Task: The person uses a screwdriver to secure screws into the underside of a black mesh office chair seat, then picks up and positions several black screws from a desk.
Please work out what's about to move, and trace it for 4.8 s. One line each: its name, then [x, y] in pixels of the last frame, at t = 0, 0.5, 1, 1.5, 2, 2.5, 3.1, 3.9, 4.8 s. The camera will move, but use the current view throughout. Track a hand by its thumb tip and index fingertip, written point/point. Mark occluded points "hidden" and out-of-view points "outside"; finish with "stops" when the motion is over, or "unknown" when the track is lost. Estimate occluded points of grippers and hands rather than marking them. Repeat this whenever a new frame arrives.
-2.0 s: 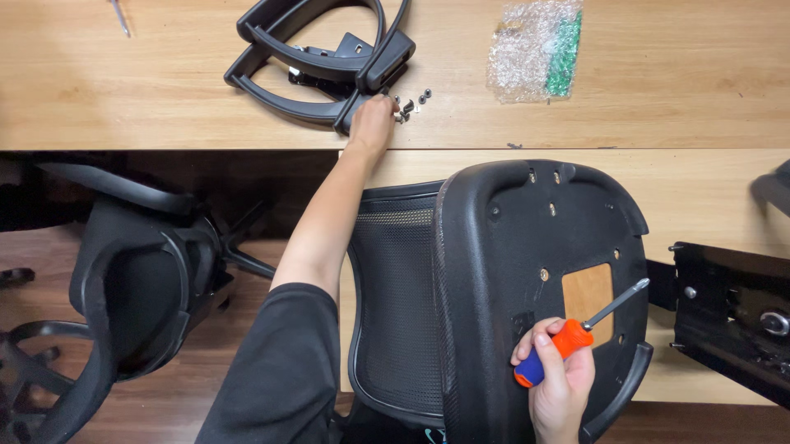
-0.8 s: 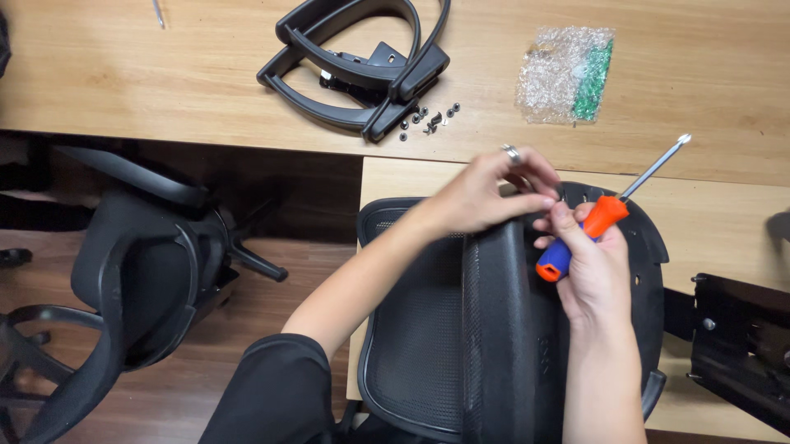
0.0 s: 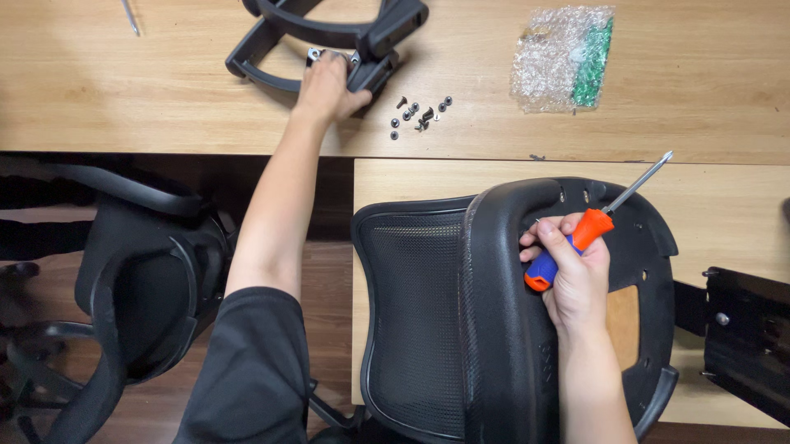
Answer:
orange and blue screwdriver: [591, 228] [590, 227] [588, 229] [590, 232] [590, 232] [593, 235] [593, 233] [601, 235] [694, 279]
small silver screw: [538, 221] hidden hidden hidden hidden hidden hidden hidden [637, 273]
left hand: [366, 98]/[344, 69] [345, 82]/[324, 55] [366, 95]/[350, 73] [394, 135]/[382, 127] [411, 120]/[407, 109] [413, 115]/[406, 116] [430, 117]/[433, 117] [516, 189]/[518, 179] [628, 311]/[627, 295]
right hand: [546, 225]/[562, 229] [545, 224]/[561, 229] [545, 225]/[557, 226] [549, 227]/[558, 228] [547, 228]/[558, 228] [551, 229]/[560, 230] [552, 227]/[561, 229] [558, 228]/[566, 226] [648, 281]/[637, 267]

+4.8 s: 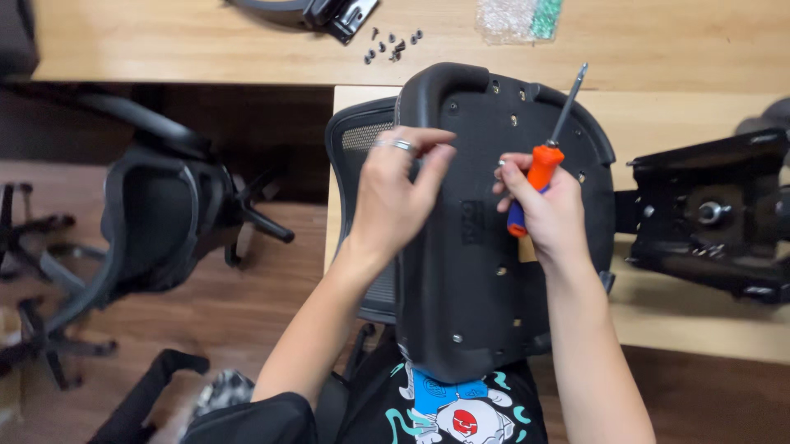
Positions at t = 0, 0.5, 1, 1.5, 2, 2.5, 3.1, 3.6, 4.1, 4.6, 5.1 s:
orange and blue screwdriver: [544, 164] [443, 113] [423, 114] [424, 104] [432, 102] [437, 103] [437, 103] [435, 102] [441, 99] [430, 101] [427, 104]
black office chair seat: [500, 222] [466, 225] [459, 225] stops
small silver screw: [501, 163] [425, 117] [412, 122] hidden hidden hidden hidden hidden hidden hidden hidden
left hand: [446, 152]/[446, 139] [378, 168]/[377, 163] [377, 162]/[376, 156] [377, 163]/[375, 157] [376, 161]/[375, 156] [339, 132]/[345, 131] [324, 97]/[342, 99] [393, 122]/[364, 100] [396, 122]/[367, 107] [402, 120]/[366, 111] [396, 119]/[367, 109]
right hand: [507, 167]/[505, 161] [424, 122]/[431, 115] [416, 123]/[430, 116] [408, 119]/[419, 107] [410, 117]/[425, 111] [415, 119]/[421, 113] [415, 120]/[421, 116] [411, 117]/[418, 113] [415, 115]/[421, 112] [413, 118]/[420, 113] [411, 115]/[415, 107]

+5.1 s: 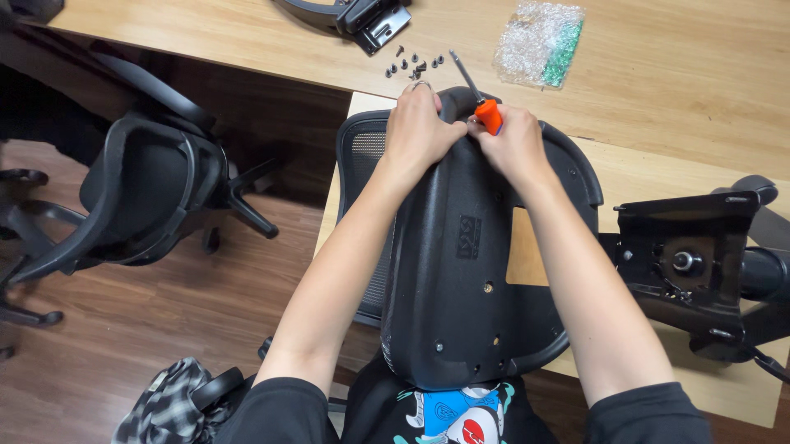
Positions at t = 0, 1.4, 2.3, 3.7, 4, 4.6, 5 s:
orange and blue screwdriver: [489, 116] [588, 279] [583, 312] [575, 272] stops
black office chair seat: [488, 237] [507, 236] [499, 238] stops
small silver screw: hidden [552, 270] [553, 301] [544, 264] stops
left hand: [459, 124]/[432, 108] [508, 124]/[510, 130] [477, 104]/[473, 106] [479, 104]/[479, 110] [476, 110]/[475, 110] [481, 103]/[488, 105] [484, 103]/[485, 108]
right hand: [472, 124]/[477, 117] [555, 275]/[554, 274] [558, 303]/[559, 299] [552, 265]/[548, 263] stops

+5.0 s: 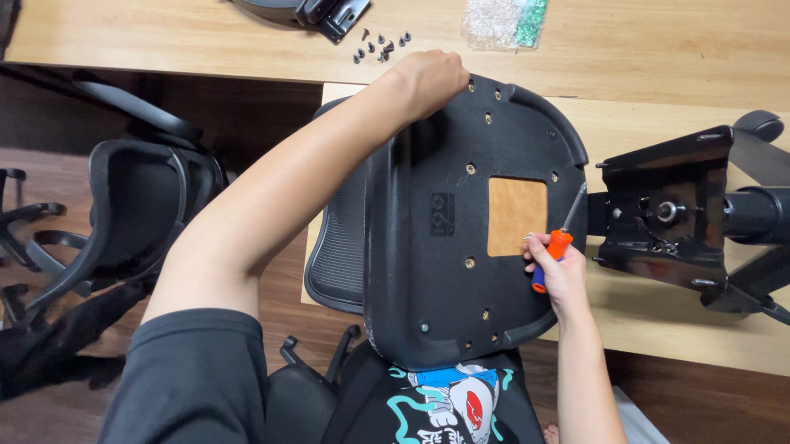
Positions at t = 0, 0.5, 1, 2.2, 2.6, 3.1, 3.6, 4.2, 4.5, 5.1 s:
orange and blue screwdriver: [558, 244] [557, 242] [557, 242] [527, 233] [505, 189] [506, 118] [526, 59] [498, 54] [490, 60] [466, 56]
black office chair seat: [473, 218] [474, 217] [476, 215] [450, 230] [443, 221] stops
small silver screw: hidden hidden hidden [423, 101] [423, 101] [423, 101] [423, 101] [422, 101] [418, 99] [404, 101]
left hand: [439, 83]/[442, 88] [444, 85]/[443, 87] [447, 85]/[448, 82] [479, 260]/[494, 228] [353, 91]/[376, 113] [369, 52]/[393, 90] [381, 55]/[387, 87] stops
right hand: [533, 239]/[531, 236] [531, 239]/[531, 237] [533, 239]/[531, 236] [514, 232]/[496, 235] [497, 202]/[521, 143] [511, 131]/[497, 93] [525, 48]/[510, 51] [490, 45]/[480, 49] [467, 58]/[468, 42] [441, 67]/outside

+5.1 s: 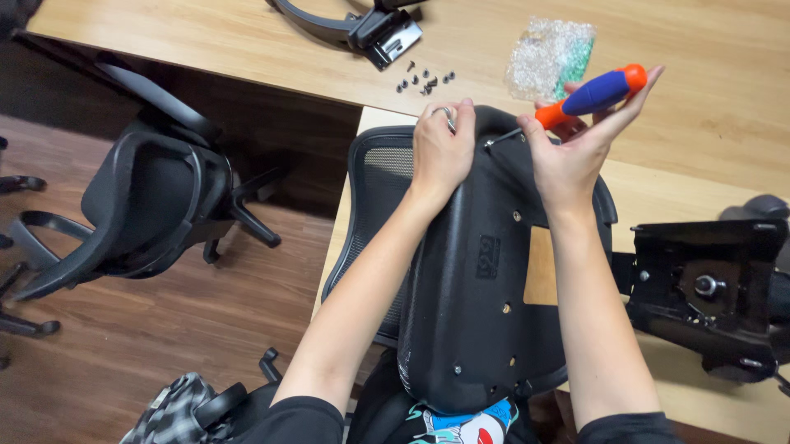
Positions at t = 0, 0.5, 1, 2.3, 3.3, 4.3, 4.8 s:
left hand: [468, 100]/[463, 126] [468, 104]/[462, 131] [466, 104]/[460, 131] [466, 99]/[460, 127] [464, 96]/[455, 126] [480, 116]/[454, 126] [478, 113]/[454, 119]
right hand: [526, 119]/[653, 76] [613, 106]/[668, 45] [607, 85]/[632, 101] [610, 89]/[613, 102] [591, 85]/[611, 97] [585, 104]/[590, 71] [607, 79]/[620, 95]

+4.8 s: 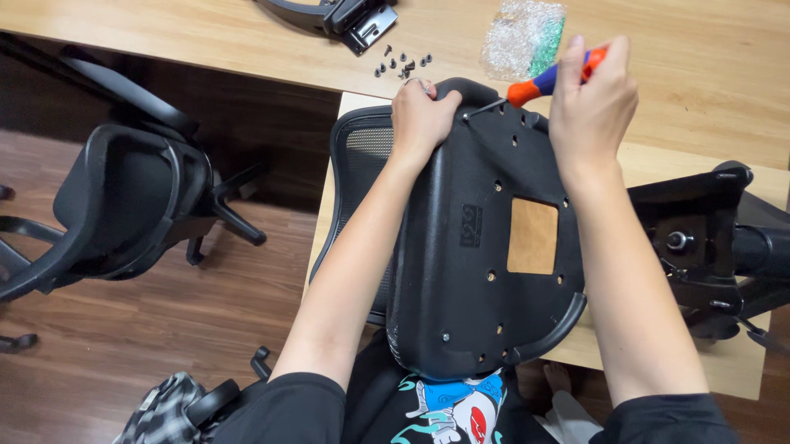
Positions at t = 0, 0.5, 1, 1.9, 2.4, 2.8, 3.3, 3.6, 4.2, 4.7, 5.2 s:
black office chair seat: [488, 228] [484, 229] [484, 225] [486, 224] [485, 225] [485, 223] [485, 222] [488, 224] [491, 222] [487, 212] [487, 220]
left hand: [455, 92]/[432, 99] [454, 92]/[431, 100] [454, 89]/[431, 96] [454, 88]/[430, 95] [454, 89]/[433, 91] [460, 100]/[441, 90] [460, 100]/[416, 61] [473, 104]/[429, 69] [459, 94]/[424, 68] [460, 82]/[417, 40] [465, 80]/[417, 79]
right hand: [577, 50]/[590, 65] [561, 35]/[592, 44] [572, 46]/[593, 64] [550, 73]/[555, 30] [560, 64]/[573, 35] [561, 76]/[582, 53] [568, 81]/[591, 61] [559, 54]/[590, 50] [575, 69]/[601, 60] [556, 67]/[595, 48] [560, 49]/[596, 59]

